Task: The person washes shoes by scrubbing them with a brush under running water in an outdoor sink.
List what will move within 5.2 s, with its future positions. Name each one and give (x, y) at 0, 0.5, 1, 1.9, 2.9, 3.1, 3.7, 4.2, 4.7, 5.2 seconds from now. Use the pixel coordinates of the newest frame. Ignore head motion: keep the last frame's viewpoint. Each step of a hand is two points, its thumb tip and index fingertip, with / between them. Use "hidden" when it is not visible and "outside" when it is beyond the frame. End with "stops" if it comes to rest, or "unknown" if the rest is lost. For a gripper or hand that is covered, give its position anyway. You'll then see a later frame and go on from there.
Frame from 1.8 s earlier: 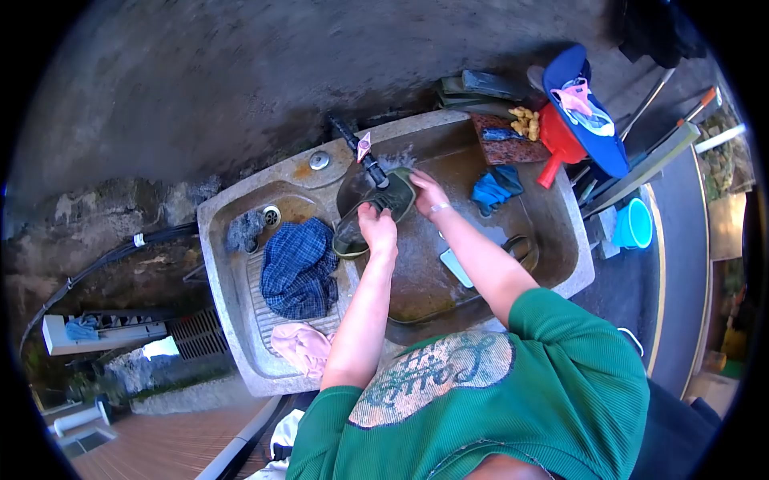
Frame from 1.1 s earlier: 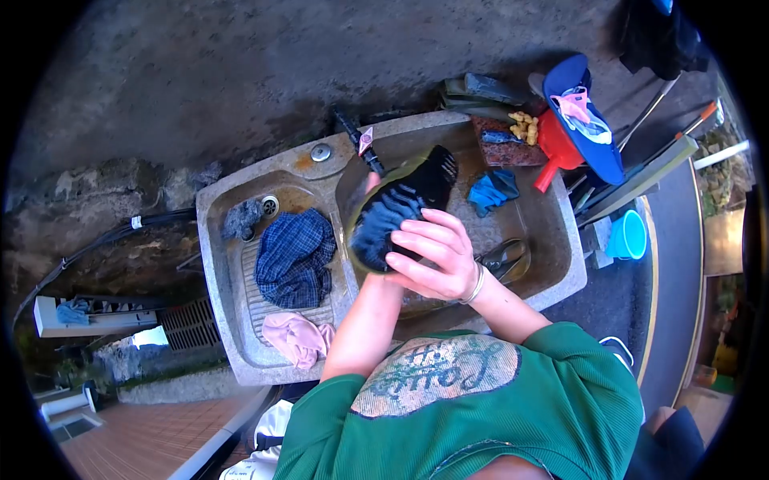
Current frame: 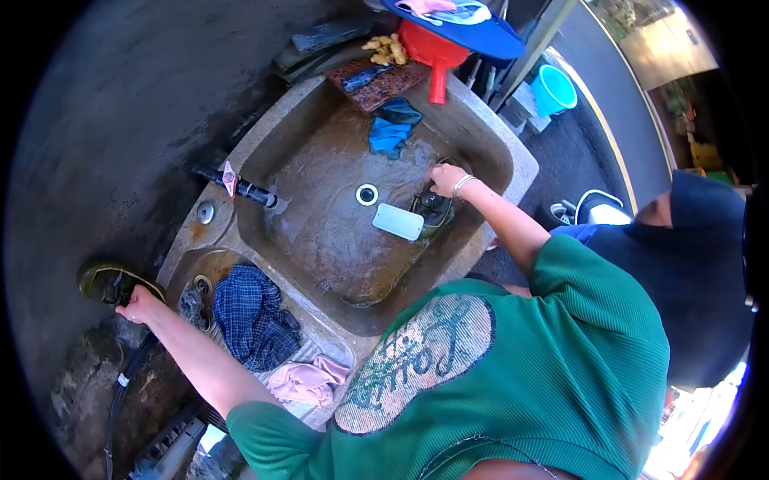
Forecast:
olive green shoe: (118, 286) (120, 289) (132, 269) stops
olive green shoe: (434, 206) (439, 201) (383, 166) (303, 236) (321, 234) (324, 221) (317, 226) stops
light blue scrub brush: (398, 221) (398, 221) (398, 221) (368, 199) (298, 207) (310, 227) (297, 208) (316, 234) (301, 216) (294, 181)
left hand: (116, 310)/(113, 295) (150, 308)/(155, 305) (311, 240)/(305, 233) (299, 229)/(315, 242) (304, 237)/(317, 217) (312, 242)/(322, 221) (303, 229)/(306, 210) (301, 246)/(313, 220) (300, 244)/(315, 214) (297, 243)/(310, 215)
right hand: (435, 191)/(431, 177) (434, 197)/(443, 183) (372, 172)/(383, 158) (380, 209)/(357, 191) (311, 221)/(299, 212) (312, 231)/(301, 219) (298, 224)/(292, 213) (315, 238)/(305, 227) (312, 223)/(298, 216) (303, 196)/(290, 183)

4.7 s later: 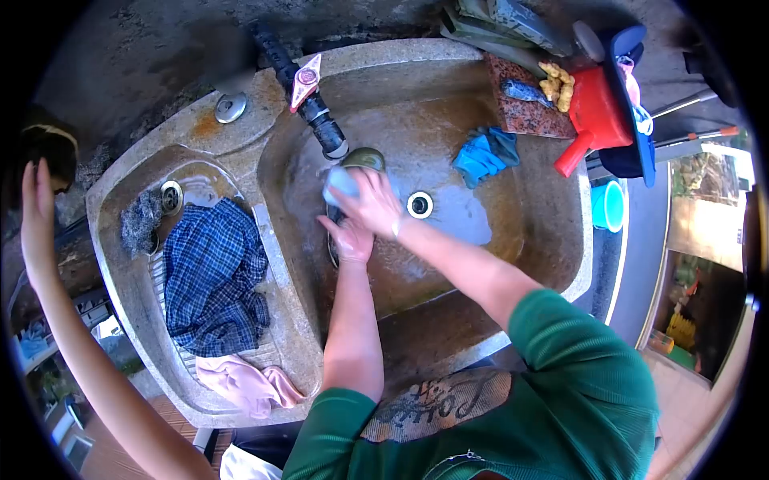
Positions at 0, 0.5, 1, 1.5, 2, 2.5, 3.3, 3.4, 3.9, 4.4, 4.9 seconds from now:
olive green shoe: (356, 202) (354, 207) (372, 209) (369, 209) (364, 200) (356, 191) (356, 183) (359, 195) (356, 185) (356, 178) (352, 210)
light blue scrub brush: (345, 187) (365, 142) (379, 137) (375, 142) (363, 154) (384, 236) (368, 209) (350, 137) (353, 160) (379, 221) (393, 143)
left hand: (318, 216)/(357, 193) (314, 212)/(347, 188) (393, 201)/(394, 204) (278, 154)/(295, 139) (265, 177)/(260, 174) (330, 195)/(365, 183) (329, 187)/(356, 172) (328, 183)/(353, 167) (327, 185)/(356, 170) (328, 182)/(362, 181) (356, 195)/(353, 212)
right hand: (350, 203)/(340, 184) (360, 164)/(358, 140) (370, 149)/(371, 128) (368, 167)/(367, 147) (364, 183)/(357, 162) (375, 236)/(367, 219) (363, 215)/(358, 198) (347, 169)/(345, 149) (359, 191)/(355, 168) (373, 224)/(365, 207) (389, 161)/(396, 144)

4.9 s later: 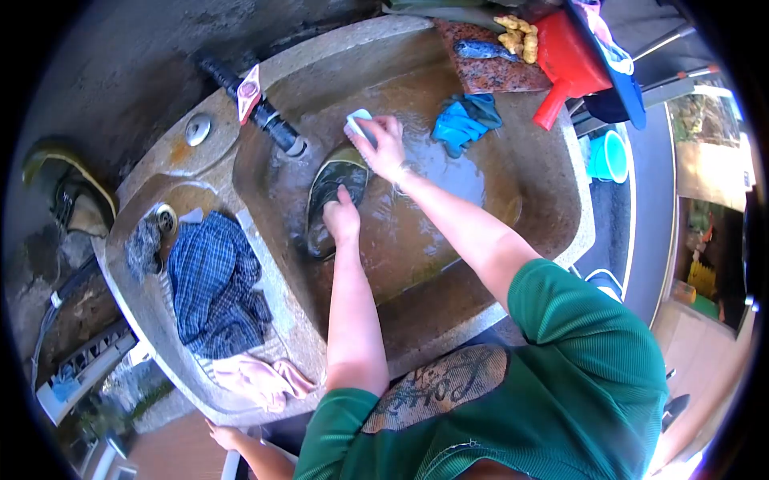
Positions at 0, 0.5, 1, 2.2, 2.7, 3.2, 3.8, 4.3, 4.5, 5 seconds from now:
olive green shoe: (338, 198) (338, 202) (356, 209) (340, 219) (337, 213) (339, 209) (336, 207) (328, 203) stops
light blue scrub brush: (362, 127) (356, 180) (388, 136) (322, 169) (314, 151) (349, 187) (309, 152) (326, 160) (319, 163) (316, 151)
left hand: (338, 183)/(340, 200) (349, 194)/(349, 200) (373, 195)/(364, 189) (361, 222)/(356, 206) (370, 228)/(361, 224) (306, 195)/(319, 190) (306, 199)/(315, 206) (302, 202)/(310, 203) stops
right hand: (360, 145)/(365, 127) (354, 191)/(346, 173) (379, 152)/(377, 134) (334, 193)/(324, 182) (319, 160)/(312, 147) (347, 205)/(345, 184) (310, 164)/(306, 146) (320, 184)/(314, 167) (316, 182)/(307, 162) (310, 168)/(312, 154)

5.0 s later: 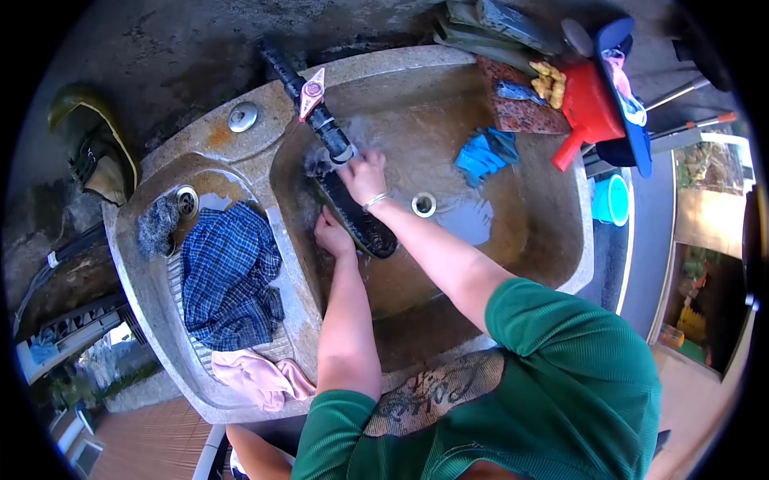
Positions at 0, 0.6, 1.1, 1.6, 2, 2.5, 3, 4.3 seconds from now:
olive green shoe: (353, 210) (350, 213) (349, 213) (354, 231) (365, 232) (350, 215) (392, 179) (344, 177)
light blue scrub brush: (348, 162) (328, 164) (324, 166) (345, 173) (367, 155) (374, 145) (456, 157) (364, 205)
left hand: (327, 208)/(331, 210) (328, 207)/(331, 209) (323, 205)/(331, 206) (326, 206)/(332, 198) (344, 202)/(350, 196) (332, 178)/(343, 175) (385, 171)/(395, 167) (320, 203)/(333, 193)
right hand: (340, 177)/(343, 164) (332, 185)/(331, 165) (329, 176)/(329, 160) (337, 180)/(335, 164) (352, 162)/(352, 145) (349, 145)/(349, 133) (401, 129)/(397, 126) (346, 203)/(343, 181)

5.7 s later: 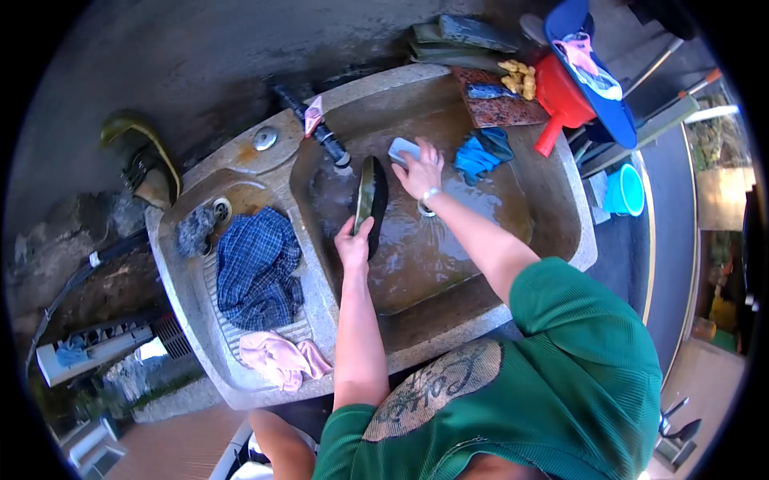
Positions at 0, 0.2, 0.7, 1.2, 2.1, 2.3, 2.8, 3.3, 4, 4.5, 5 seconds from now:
olive green shoe: (370, 204) (364, 196) (372, 172) (372, 178) (354, 222) (366, 228) (355, 217) (372, 232) (394, 246) (411, 246) (404, 239)
light blue scrub brush: (406, 152) (426, 167) (426, 167) (426, 167) (426, 167) (426, 167) (397, 173) (395, 256) (453, 298) (466, 269) (470, 266)
left hand: (372, 219)/(363, 216) (373, 229)/(359, 215) (364, 174)/(352, 164) (330, 190)/(324, 181) (323, 211)/(354, 211) (328, 210)/(365, 196) (317, 204)/(350, 189) (333, 223)/(367, 207) (362, 223)/(400, 215) (384, 214)/(411, 214) (374, 211)/(405, 206)
right hand: (395, 167)/(401, 148) (381, 156)/(384, 153) (403, 172)/(411, 161) (407, 139)/(403, 140) (355, 189)/(356, 186) (367, 186)/(365, 181) (406, 186)/(401, 166) (389, 246)/(394, 234) (420, 279)/(419, 259) (431, 247)/(430, 238) (430, 247)/(427, 241)

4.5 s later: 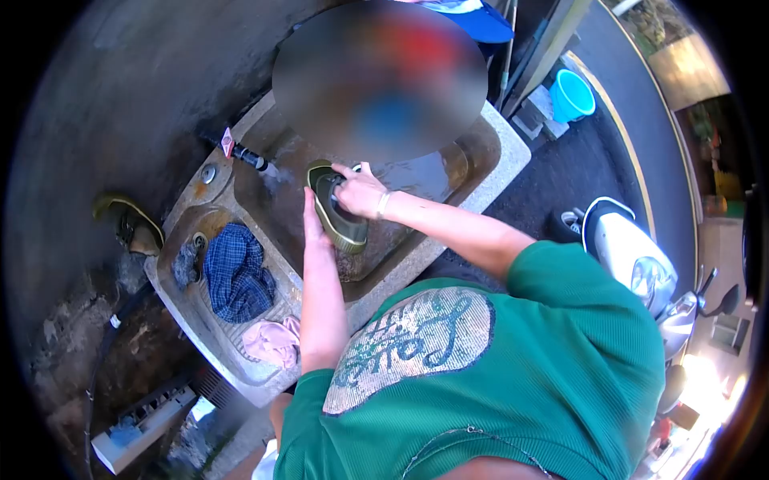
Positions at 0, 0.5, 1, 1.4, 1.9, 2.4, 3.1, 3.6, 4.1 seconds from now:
olive green shoe: (336, 206) (329, 203) (317, 207) (324, 203) (326, 209) (296, 126) (266, 155) (297, 164) (319, 170)
light blue scrub brush: (342, 193) (340, 188) (338, 197) (345, 185) (342, 189) (376, 171) (348, 158) (341, 148) hidden
left hand: (302, 190)/(328, 182) (294, 190)/(321, 178) (284, 196)/(311, 181) (289, 189)/(313, 176) (293, 193)/(319, 180) (296, 138)/(274, 107) (229, 173)/(259, 128) (256, 165)/(288, 139) (270, 164)/(299, 145)
right hand: (345, 199)/(344, 192) (342, 198)/(340, 195) (339, 211)/(337, 208) (341, 198)/(337, 192) (337, 203)/(335, 198) (372, 187)/(351, 171) (335, 190)/(317, 174) (323, 172)/(324, 164) (328, 167)/(331, 163)

